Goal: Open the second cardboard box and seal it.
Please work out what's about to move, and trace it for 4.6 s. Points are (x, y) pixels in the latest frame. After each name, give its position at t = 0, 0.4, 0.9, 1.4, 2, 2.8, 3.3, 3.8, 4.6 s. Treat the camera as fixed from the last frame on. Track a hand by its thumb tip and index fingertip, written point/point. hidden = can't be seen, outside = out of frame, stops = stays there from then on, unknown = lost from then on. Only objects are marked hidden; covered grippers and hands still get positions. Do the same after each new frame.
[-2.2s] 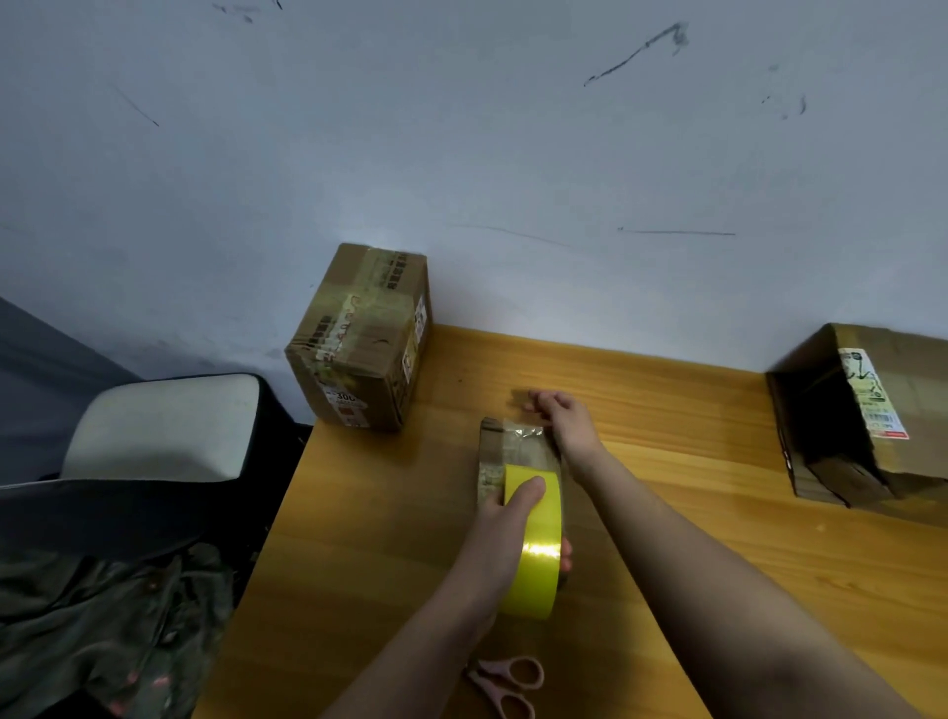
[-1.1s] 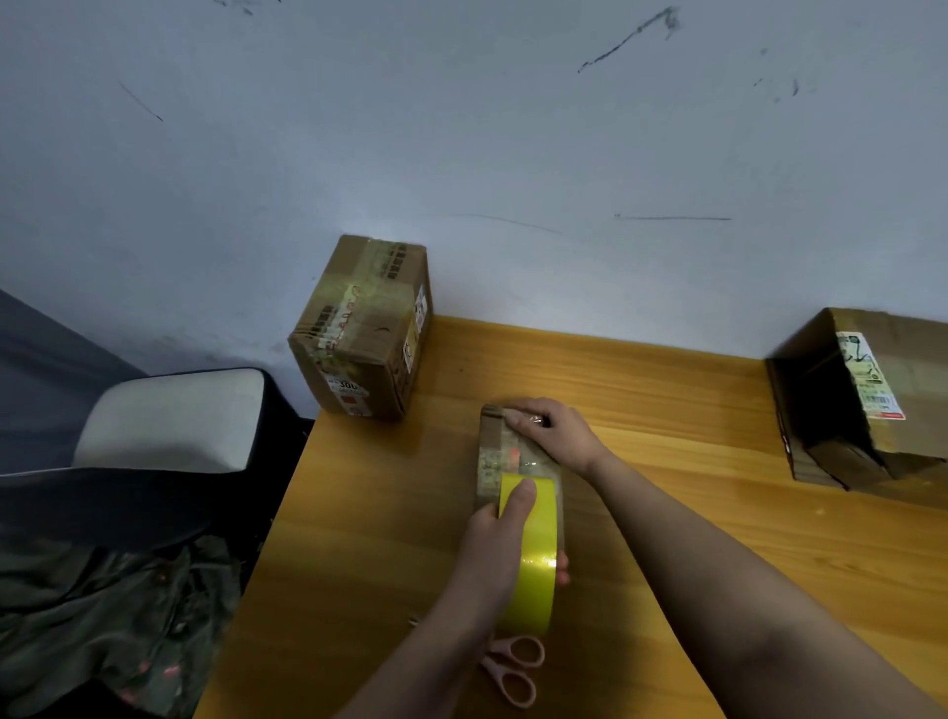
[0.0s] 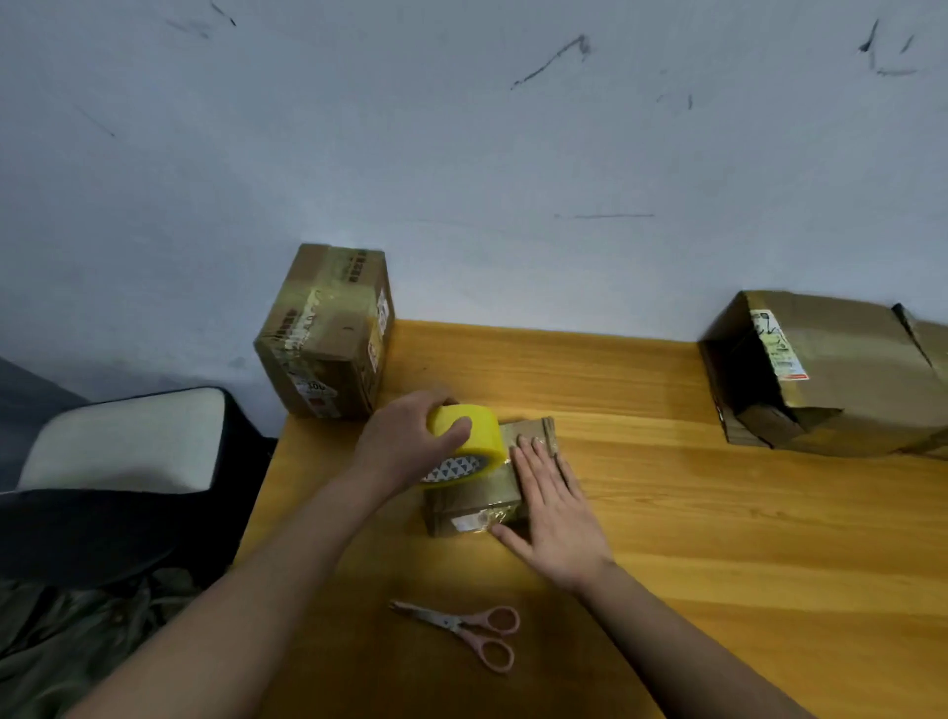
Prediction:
small cardboard box: (493, 480) (494, 481) (499, 477) (499, 479) (492, 476) (516, 427) (517, 425) (514, 435) (512, 456)
yellow tape roll: (462, 445) (454, 449) (453, 450) (438, 452) (382, 478) (476, 541) (484, 549) (477, 555) (475, 557)
pink-handled scissors: (461, 626) (461, 626) (461, 626) (461, 626) (461, 626) (461, 626) (461, 626) (461, 626) (598, 651)
left hand: (472, 415)/(459, 407) (476, 413)/(459, 404) (479, 405)/(458, 394) (472, 454)/(461, 384) (413, 483)/(407, 424) (495, 518)/(485, 525) (501, 513)/(481, 523) (490, 533)/(489, 531) (490, 530)/(481, 527)
right hand: (489, 510)/(520, 446) (481, 508)/(519, 444) (468, 531)/(482, 471) (466, 521)/(478, 447) (449, 509)/(466, 438) (489, 483)/(502, 462) (491, 480)/(506, 454) (515, 464)/(523, 460) (627, 678)/(636, 675)

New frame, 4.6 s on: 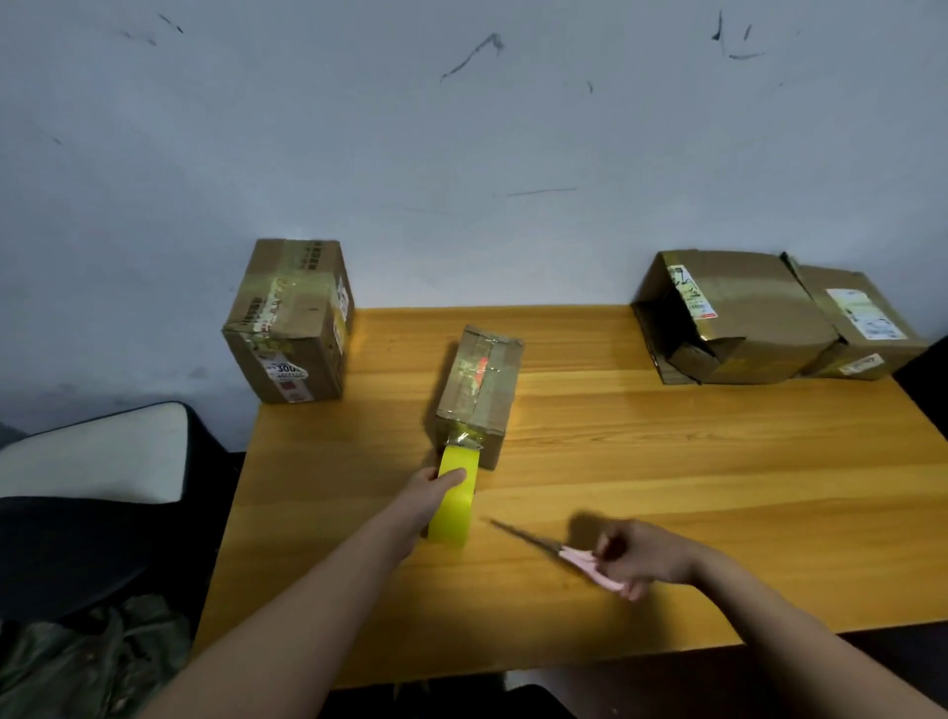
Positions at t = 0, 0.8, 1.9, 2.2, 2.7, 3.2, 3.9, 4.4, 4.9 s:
small cardboard box: (480, 393) (480, 393) (480, 393) (480, 393) (480, 393) (480, 393) (479, 385) (454, 416) (457, 425)
yellow tape roll: (453, 495) (453, 499) (450, 500) (425, 512) (363, 504) (351, 542) stops
pink-handled scissors: (567, 554) (538, 459) (509, 458) (509, 461) (484, 528) (467, 536) stops
left hand: (464, 468)/(456, 472) (458, 478)/(452, 479) (453, 480)/(444, 479) (439, 478)/(426, 480) (396, 510)/(373, 492) (383, 604)/(358, 570) (454, 458)/(459, 391) (473, 442)/(466, 426) (453, 396)/(422, 366)
right hand: (594, 570)/(601, 567) (545, 465)/(527, 457) (521, 479)/(543, 466) (515, 482)/(540, 472) (503, 538)/(512, 520) (496, 573)/(504, 548) (462, 439)/(473, 398) (495, 418)/(500, 387) (476, 411)/(515, 401)

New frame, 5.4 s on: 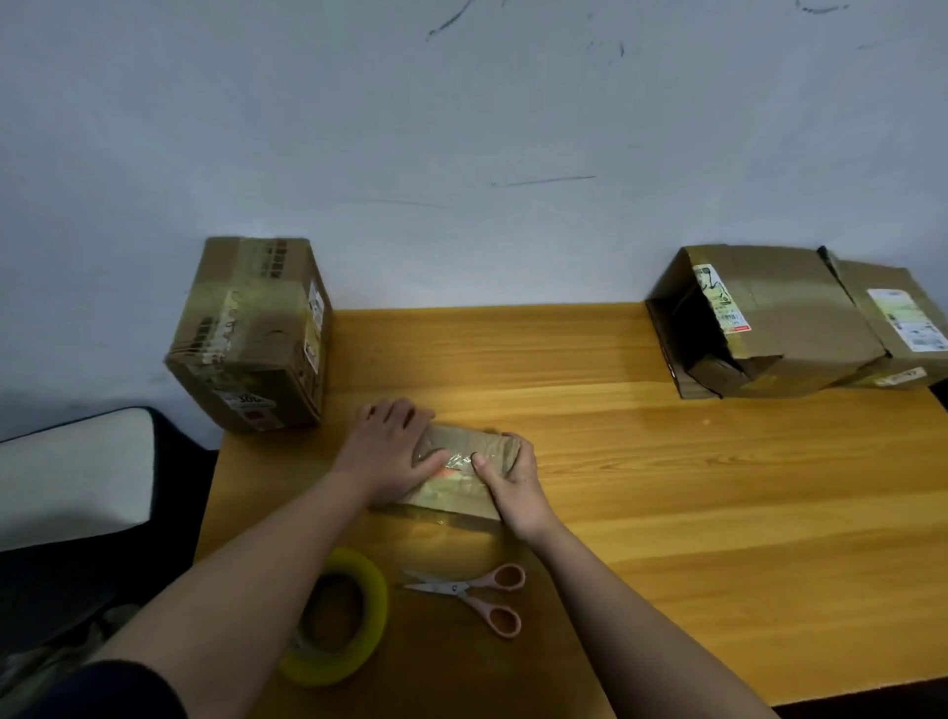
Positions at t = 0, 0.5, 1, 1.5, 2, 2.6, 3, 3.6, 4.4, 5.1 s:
yellow tape roll: (332, 617) (332, 617) (332, 617) (332, 617) (334, 612) (392, 606) (428, 574) (440, 566) (439, 595) (453, 646)
left hand: (447, 453)/(429, 412) (415, 432)/(388, 425) (392, 439)/(383, 451) (349, 496)/(340, 491) (363, 648)/(351, 612) (423, 621)/(407, 572) (486, 583)/(449, 558) (464, 534)/(455, 534) (471, 572)/(454, 549) (452, 546)/(485, 598)
right hand: (471, 456)/(497, 435) (481, 429)/(492, 426) (490, 428)/(489, 426) (506, 433)/(521, 409) (405, 623)/(409, 574) (406, 560)/(406, 530) (488, 489)/(484, 495) (478, 472)/(482, 476) (484, 428)/(506, 442) (441, 427)/(453, 428)

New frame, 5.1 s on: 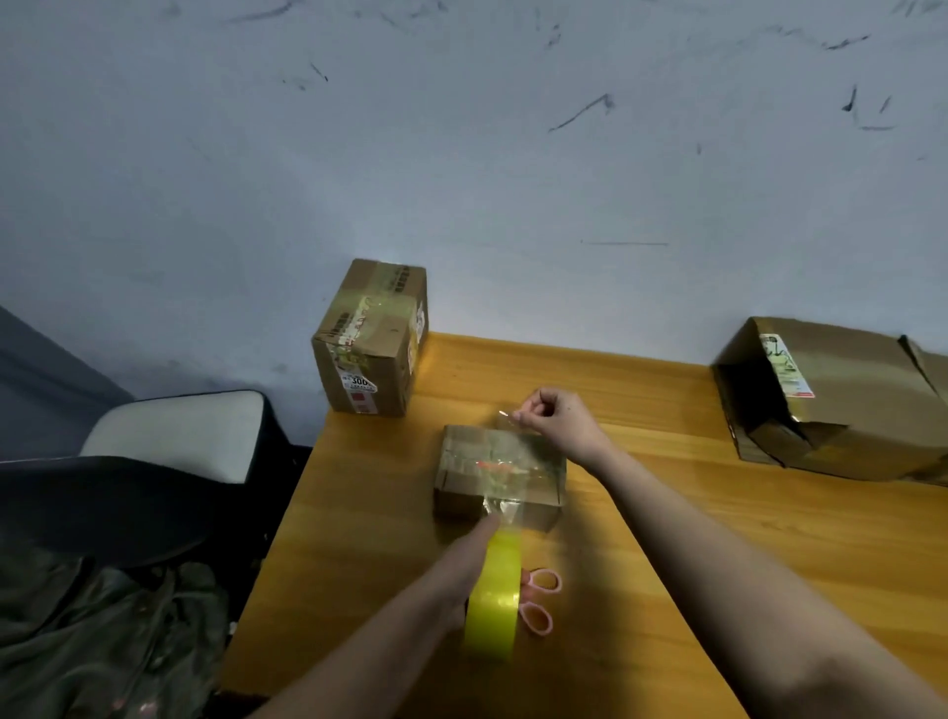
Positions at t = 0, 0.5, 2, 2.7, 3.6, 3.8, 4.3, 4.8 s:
small cardboard box: (501, 476) (501, 476) (495, 465) (501, 446) (534, 470) (534, 471) (526, 456) (528, 451)
yellow tape roll: (495, 593) (504, 565) (501, 562) (479, 521) (555, 398) (564, 399) (484, 447) (475, 451)
left hand: (505, 513)/(528, 562) (501, 496)/(529, 539) (503, 498)/(524, 534) (497, 501)/(488, 509) (570, 413)/(562, 359) (577, 411)/(575, 372) (493, 456)/(500, 424) (488, 467)/(485, 423)
right hand: (511, 417)/(521, 418) (501, 415)/(514, 416) (485, 460)/(487, 425) (487, 455)/(487, 427) (562, 432)/(549, 428) (569, 438)/(554, 436) (559, 411)/(552, 430) (495, 422)/(509, 396)

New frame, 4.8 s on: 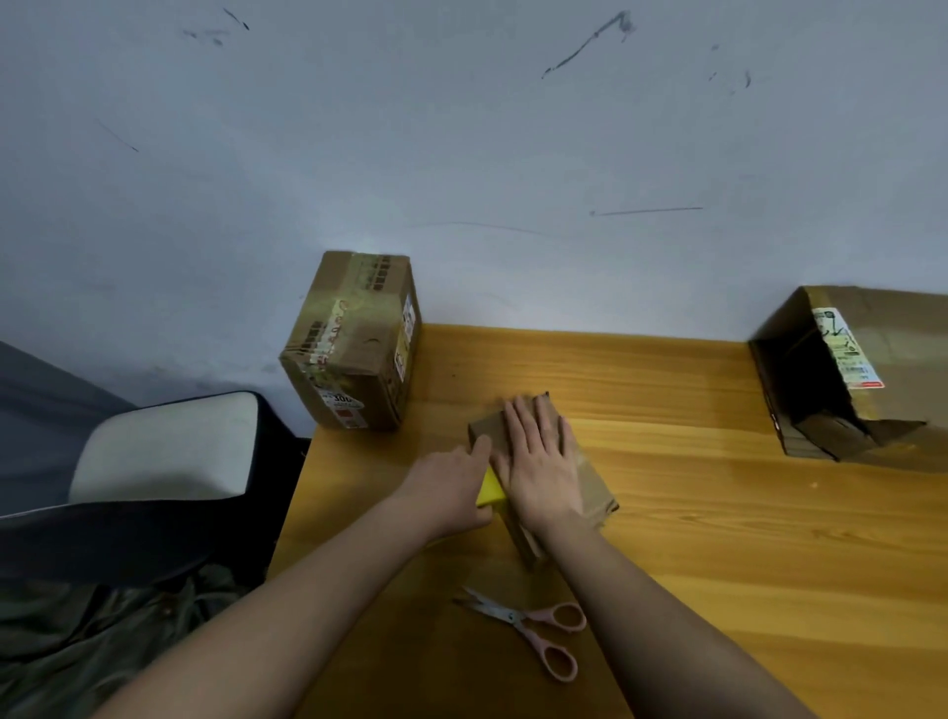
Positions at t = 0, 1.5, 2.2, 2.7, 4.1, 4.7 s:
small cardboard box: (541, 477) (523, 505) (535, 528) (527, 515) (523, 519) (573, 515)
yellow tape roll: (477, 488) (471, 499) (559, 483) (467, 519) (443, 529) (552, 495)
left hand: (494, 503)/(488, 447) (492, 506)/(463, 446) (581, 497)/(581, 430) (478, 521)/(499, 465) (451, 542)/(463, 479) (580, 505)/(555, 438)
right hand: (500, 444)/(515, 406) (515, 469)/(560, 437) (564, 491)/(545, 486) (559, 467)/(552, 472) (483, 478)/(530, 423) (598, 457)/(600, 448)

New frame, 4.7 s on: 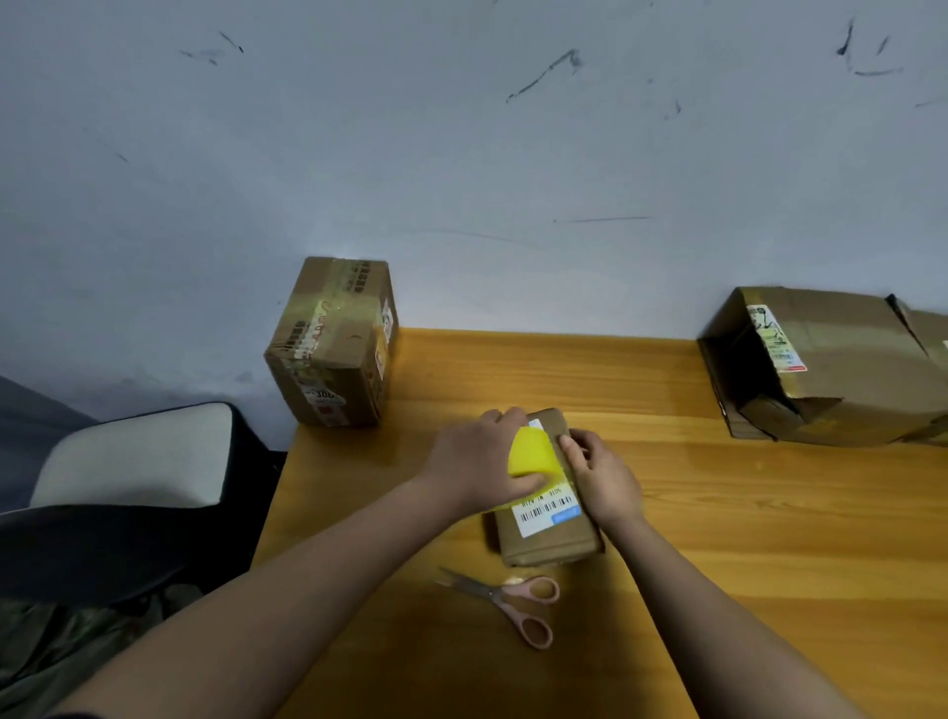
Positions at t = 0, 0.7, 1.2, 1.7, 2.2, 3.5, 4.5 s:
yellow tape roll: (524, 465) (566, 458) (475, 496) (487, 489) (487, 494) (564, 441) (499, 485)
left hand: (549, 472)/(526, 415) (586, 471)/(561, 421) (501, 496)/(493, 440) (503, 502)/(494, 454) (498, 504)/(485, 463) (580, 453)/(589, 398) (527, 473)/(531, 418)
right hand: (565, 437)/(568, 431) (545, 519)/(588, 460) (544, 517)/(573, 454) (516, 466)/(568, 432) (510, 474)/(567, 430) (573, 465)/(557, 468) (541, 446)/(552, 414)

